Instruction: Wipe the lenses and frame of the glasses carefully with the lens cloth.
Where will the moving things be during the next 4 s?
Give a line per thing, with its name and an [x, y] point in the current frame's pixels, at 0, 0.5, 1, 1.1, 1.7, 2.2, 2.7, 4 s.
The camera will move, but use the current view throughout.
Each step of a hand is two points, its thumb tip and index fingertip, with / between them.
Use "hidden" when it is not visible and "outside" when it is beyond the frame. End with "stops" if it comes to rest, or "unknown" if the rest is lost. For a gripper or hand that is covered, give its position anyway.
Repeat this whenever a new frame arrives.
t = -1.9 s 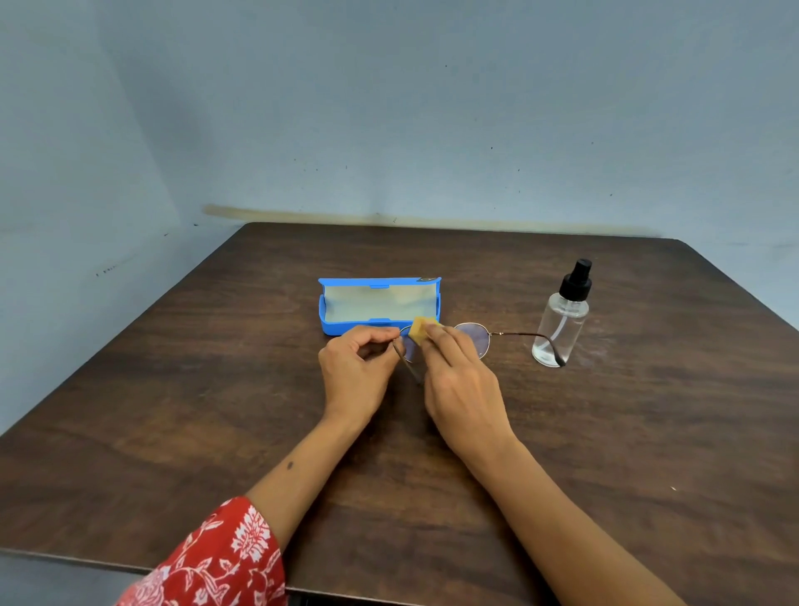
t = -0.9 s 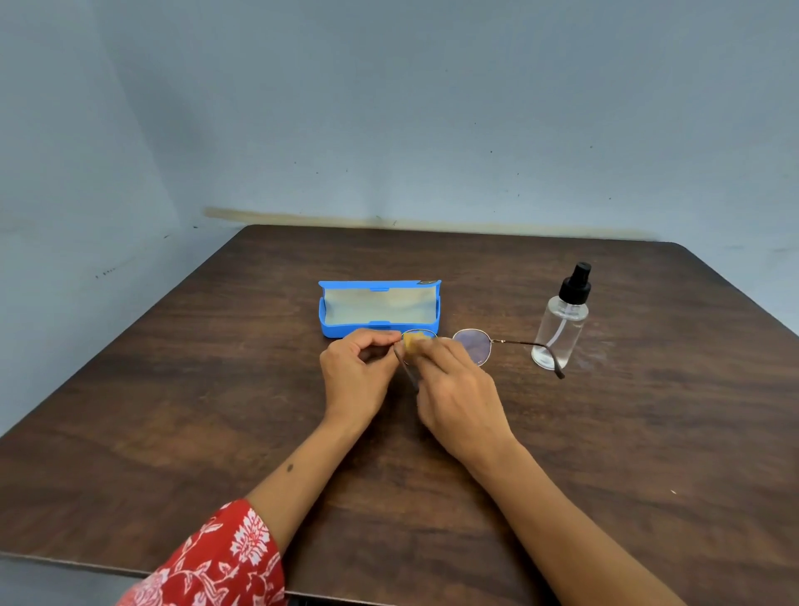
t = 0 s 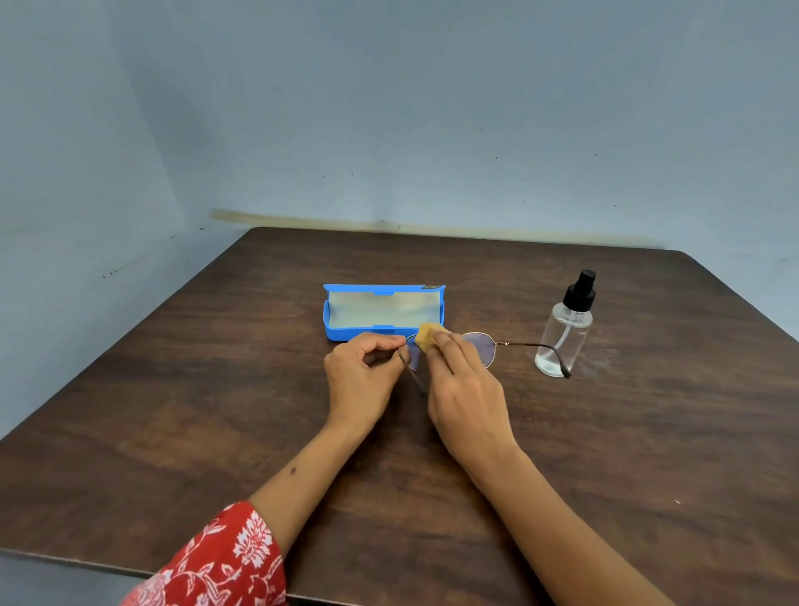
round metal-frame glasses: [454, 344] [448, 344] [453, 342] [449, 344] [453, 343] [447, 346] [454, 342] [437, 333]
yellow lens cloth: [427, 335] [414, 354] [423, 337] [420, 345] [425, 337] [414, 353] [431, 332] [462, 336]
left hand: [406, 352]/[404, 339] [404, 350]/[403, 338] [403, 348]/[401, 336] [403, 348]/[400, 336] [405, 349]/[402, 336] [404, 350]/[401, 337] [405, 349]/[402, 337] [392, 343]/[393, 338]
right hand: [439, 369]/[430, 343] [421, 384]/[411, 369] [437, 371]/[424, 348] [434, 374]/[420, 353] [439, 370]/[426, 345] [423, 378]/[410, 364] [443, 366]/[433, 338] [473, 366]/[465, 340]

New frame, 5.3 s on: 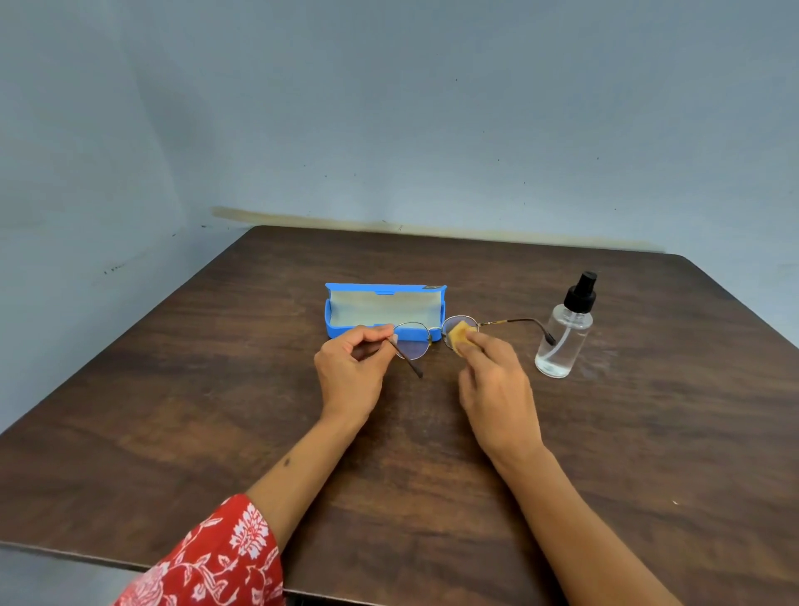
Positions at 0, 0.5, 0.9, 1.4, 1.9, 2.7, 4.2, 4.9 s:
right hand: [473, 377]/[461, 340] [485, 374]/[473, 342] [480, 372]/[467, 338] [466, 367]/[462, 348] [483, 366]/[474, 341] [473, 371]/[461, 349] [478, 359]/[476, 344] [479, 361]/[474, 351]

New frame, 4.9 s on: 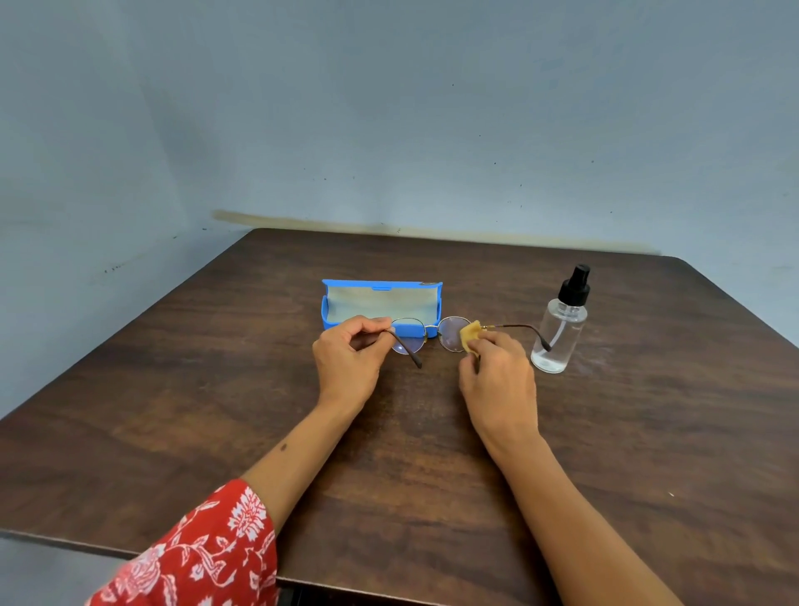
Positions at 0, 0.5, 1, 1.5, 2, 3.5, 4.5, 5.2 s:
right hand: [475, 355]/[470, 347] [463, 359]/[458, 345] [464, 360]/[459, 345] [466, 359]/[462, 346] [463, 360]/[459, 345] [468, 364]/[468, 347] [472, 361]/[465, 331] [463, 363]/[458, 336]

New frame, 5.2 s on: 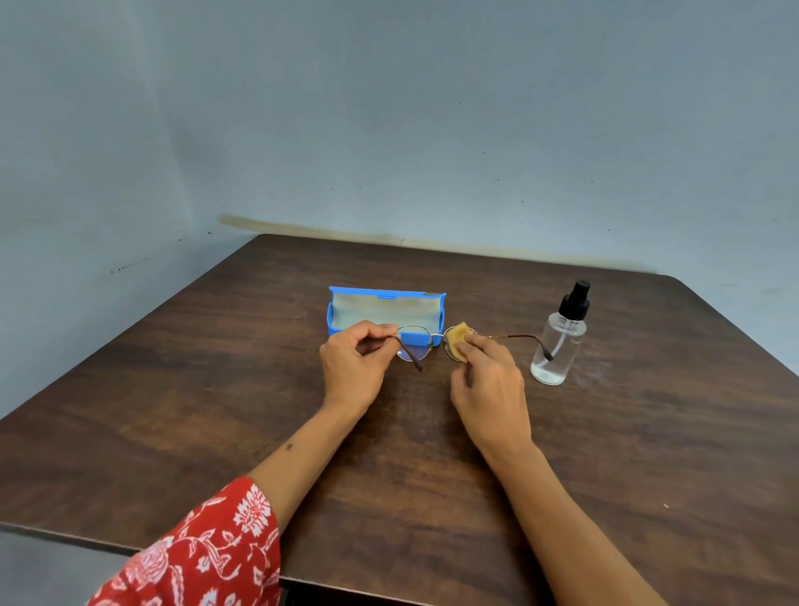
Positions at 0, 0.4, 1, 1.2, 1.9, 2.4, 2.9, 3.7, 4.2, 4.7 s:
yellow lens cloth: [458, 340] [464, 341] [455, 344] [469, 341] [458, 343] [475, 345] [456, 343] [473, 338] [461, 342] [471, 342]
right hand: [465, 372]/[460, 345] [469, 377]/[465, 354] [461, 374]/[456, 354] [470, 373]/[466, 355] [460, 373]/[456, 353] [477, 367]/[475, 355] [458, 372]/[456, 354] [478, 367]/[472, 344] [469, 368]/[463, 349] [475, 368]/[470, 353]

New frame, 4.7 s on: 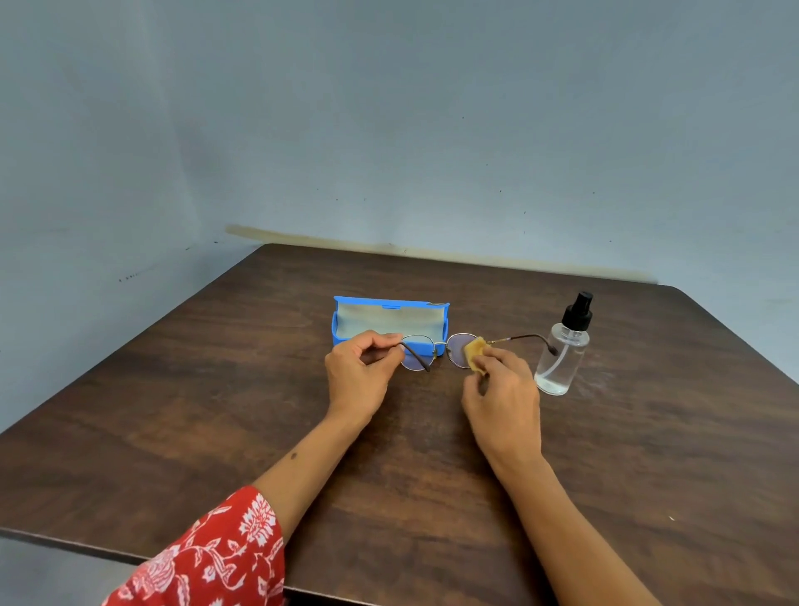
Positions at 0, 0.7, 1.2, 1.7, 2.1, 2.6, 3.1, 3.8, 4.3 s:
round metal-frame glasses: [441, 345] [434, 339] [444, 357] [456, 354] [448, 331] [457, 323] [451, 315] stops
yellow lens cloth: [474, 352] [500, 355] [478, 344] [488, 350] [468, 364] [459, 322] [428, 328] [415, 318] [434, 312]
left hand: [400, 347]/[400, 341] [392, 339]/[391, 333] [398, 339]/[395, 330] [404, 335]/[411, 338] [400, 311]/[405, 315] [411, 313]/[417, 321] [403, 308]/[410, 313] stops
right hand: [479, 378]/[473, 363] [509, 370]/[501, 351] [493, 344]/[487, 335] [513, 345]/[498, 353] [462, 363]/[470, 353] [462, 336]/[462, 315] [438, 334]/[429, 327] [426, 339]/[421, 320] [444, 334]/[438, 315]

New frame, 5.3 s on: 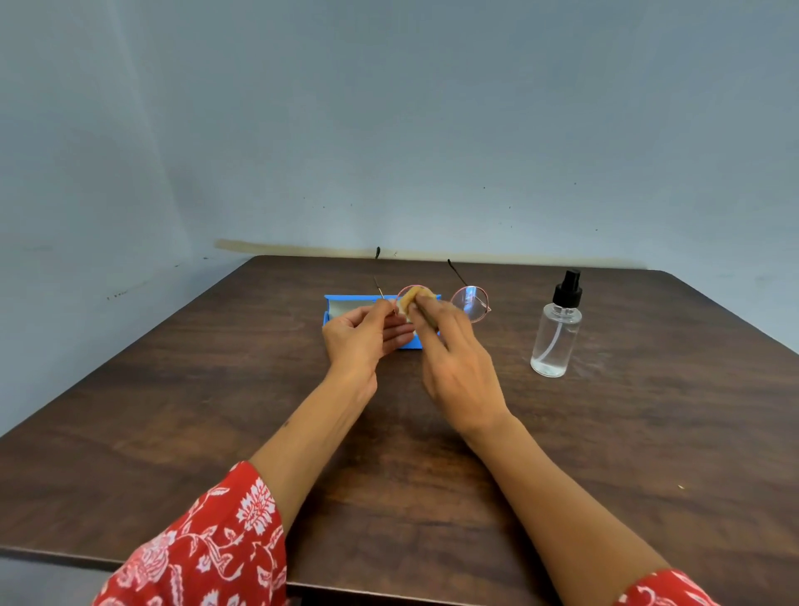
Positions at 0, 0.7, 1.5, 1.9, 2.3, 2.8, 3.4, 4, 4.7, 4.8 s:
round metal-frame glasses: [444, 309] [444, 311] [440, 308] [428, 298] [427, 301] [425, 304] stops
yellow lens cloth: [413, 299] [426, 296] [427, 300] [424, 303] [426, 302] [443, 298] [475, 291] [443, 300] [459, 298] [481, 297]
left hand: [394, 305]/[401, 310] [393, 305]/[398, 312] [389, 303]/[396, 309] [379, 299]/[386, 304] stops
right hand: [432, 327]/[420, 298] [447, 334]/[434, 296] [444, 327]/[435, 299] [443, 325]/[433, 301] [444, 327]/[434, 299] [459, 327]/[450, 297] [477, 318]/[479, 289] [453, 332]/[448, 299] [466, 332]/[463, 293] [486, 327]/[489, 292]

